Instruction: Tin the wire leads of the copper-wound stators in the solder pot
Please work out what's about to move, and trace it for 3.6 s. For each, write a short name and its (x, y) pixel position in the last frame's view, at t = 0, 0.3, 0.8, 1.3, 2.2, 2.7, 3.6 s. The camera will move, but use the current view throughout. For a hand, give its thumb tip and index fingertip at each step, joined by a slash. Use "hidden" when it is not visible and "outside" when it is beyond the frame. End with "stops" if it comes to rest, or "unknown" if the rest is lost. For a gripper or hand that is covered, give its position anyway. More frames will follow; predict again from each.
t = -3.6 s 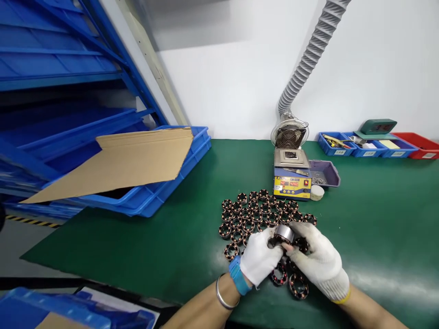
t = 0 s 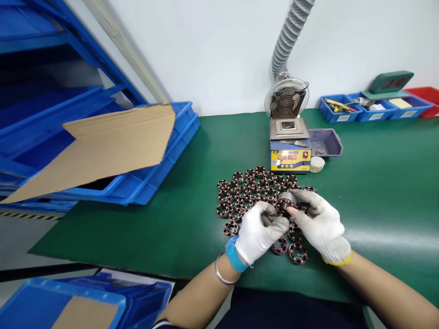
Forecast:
copper-wound stator: (286, 203) (289, 200) (293, 198) (286, 199) (293, 103) (293, 106) (289, 106)
left hand: (284, 213)/(273, 216) (276, 223)/(275, 235) (270, 221)/(273, 229) (276, 218)/(279, 224) (293, 238)/(288, 234) (292, 236)/(290, 226) (295, 236)/(290, 223)
right hand: (287, 206)/(289, 193) (289, 204)/(292, 192) (292, 201)/(296, 189) (286, 203)/(289, 191) (291, 111)/(296, 104) (292, 115)/(295, 107) (288, 111)/(289, 109)

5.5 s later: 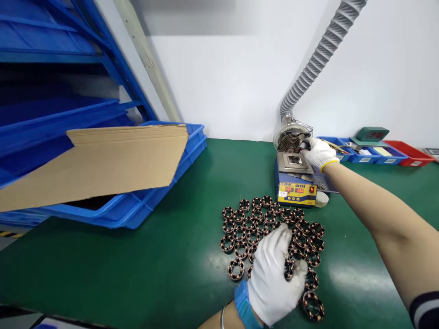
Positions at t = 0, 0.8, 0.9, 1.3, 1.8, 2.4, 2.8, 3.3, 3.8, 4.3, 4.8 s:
copper-wound stator: (304, 146) (302, 149) (301, 151) (304, 146) (334, 209) (345, 229) stops
copper-wound stator: hidden hidden hidden hidden hidden hidden (317, 278) (295, 252) (299, 253) (308, 254) (305, 264)
left hand: (296, 263)/(289, 233) (299, 268)/(292, 233) (298, 268)/(292, 233) (298, 267)/(293, 233) (302, 268)/(298, 237) (302, 266)/(299, 239) (337, 311)/(322, 267) (299, 266)/(291, 234) (282, 246)/(284, 246) (291, 256)/(286, 277) (274, 251)/(278, 248)
right hand: (302, 149)/(303, 141) (298, 152)/(300, 145) (297, 153)/(299, 146) (300, 151)/(302, 144) (334, 207)/(327, 205) (327, 241)/(318, 232) (322, 290)/(304, 284) (303, 259)/(291, 237) (304, 258)/(305, 241) (313, 259)/(312, 240) (311, 271)/(306, 249)

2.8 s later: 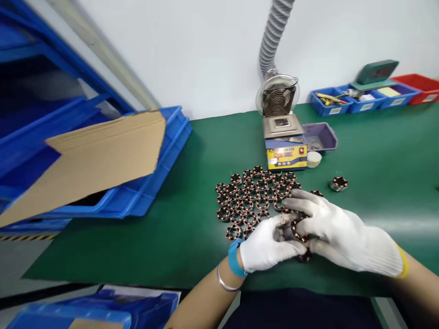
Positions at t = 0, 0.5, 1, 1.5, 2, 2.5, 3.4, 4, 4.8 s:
copper-wound stator: (300, 228) (279, 211) (285, 211) (294, 210) (290, 219) (294, 219) (292, 213) (295, 166) (281, 105)
left hand: (313, 251)/(305, 219) (284, 222)/(274, 195) (267, 208)/(270, 208) (271, 214)/(269, 232) (249, 212)/(256, 209) (279, 230)/(260, 243) unknown
right hand: (306, 238)/(288, 235) (285, 215)/(278, 199) (288, 215)/(291, 200) (297, 214)/(298, 198) (295, 224)/(291, 207) (298, 223)/(296, 203) (296, 222)/(294, 203) (299, 170)/(299, 154) (281, 119)/(283, 106)

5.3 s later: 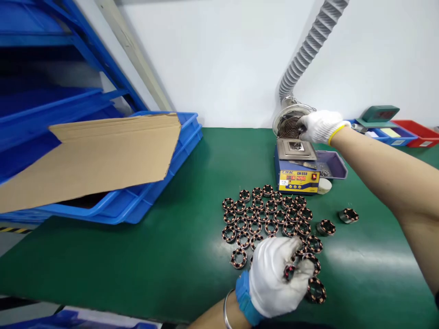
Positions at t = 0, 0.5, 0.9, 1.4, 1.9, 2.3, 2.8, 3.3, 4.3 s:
copper-wound stator: (301, 126) (266, 197) (272, 213) (292, 169) (304, 142) (304, 142) (305, 141) (359, 193) (365, 218)
copper-wound stator: (326, 228) (326, 228) (326, 228) (326, 228) (326, 228) (326, 228) (326, 228) (326, 228) (316, 267)
left hand: (303, 267)/(299, 244) (279, 217)/(269, 204) (271, 219)/(268, 206) (291, 233)/(284, 218) (293, 238)/(288, 221) (293, 238)/(288, 221) (294, 237)/(287, 220) (297, 240)/(291, 225) (330, 294)/(318, 245)
right hand: (298, 139)/(301, 127) (268, 197)/(263, 179) (272, 212)/(273, 207) unknown

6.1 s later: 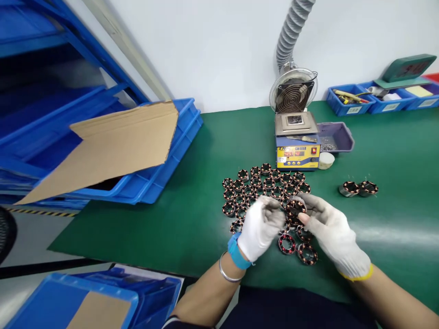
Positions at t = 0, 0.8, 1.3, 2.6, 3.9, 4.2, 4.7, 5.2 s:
copper-wound stator: (295, 209) (299, 210) (301, 209) (304, 94) hidden (252, 182) (282, 157) (305, 110)
left hand: (283, 203)/(277, 207) (261, 213)/(266, 223) (264, 214)/(268, 229) (307, 244)/(302, 234) (277, 197)/(268, 184) (258, 188)/(255, 180) (270, 196)/(268, 188) (278, 201)/(280, 197)
right hand: (296, 211)/(296, 196) (299, 217)/(301, 197) (300, 217)/(301, 197) (299, 108)/(314, 93) unknown

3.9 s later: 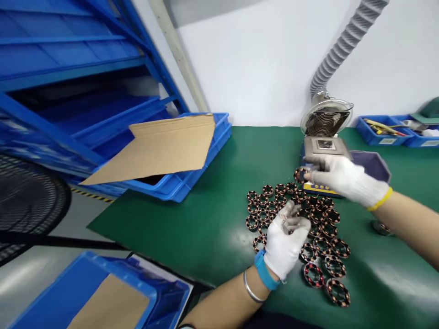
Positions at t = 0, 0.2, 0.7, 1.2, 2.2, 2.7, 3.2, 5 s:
copper-wound stator: hidden (287, 203) (319, 183) (340, 139) (340, 140) (422, 187) (433, 239) (433, 239)
left hand: (309, 222)/(299, 207) (292, 209)/(285, 200) (304, 220)/(298, 210) (315, 227)/(311, 222) (313, 227)/(310, 222) (316, 236)/(313, 229) (313, 231)/(310, 223) (323, 256)/(334, 230)

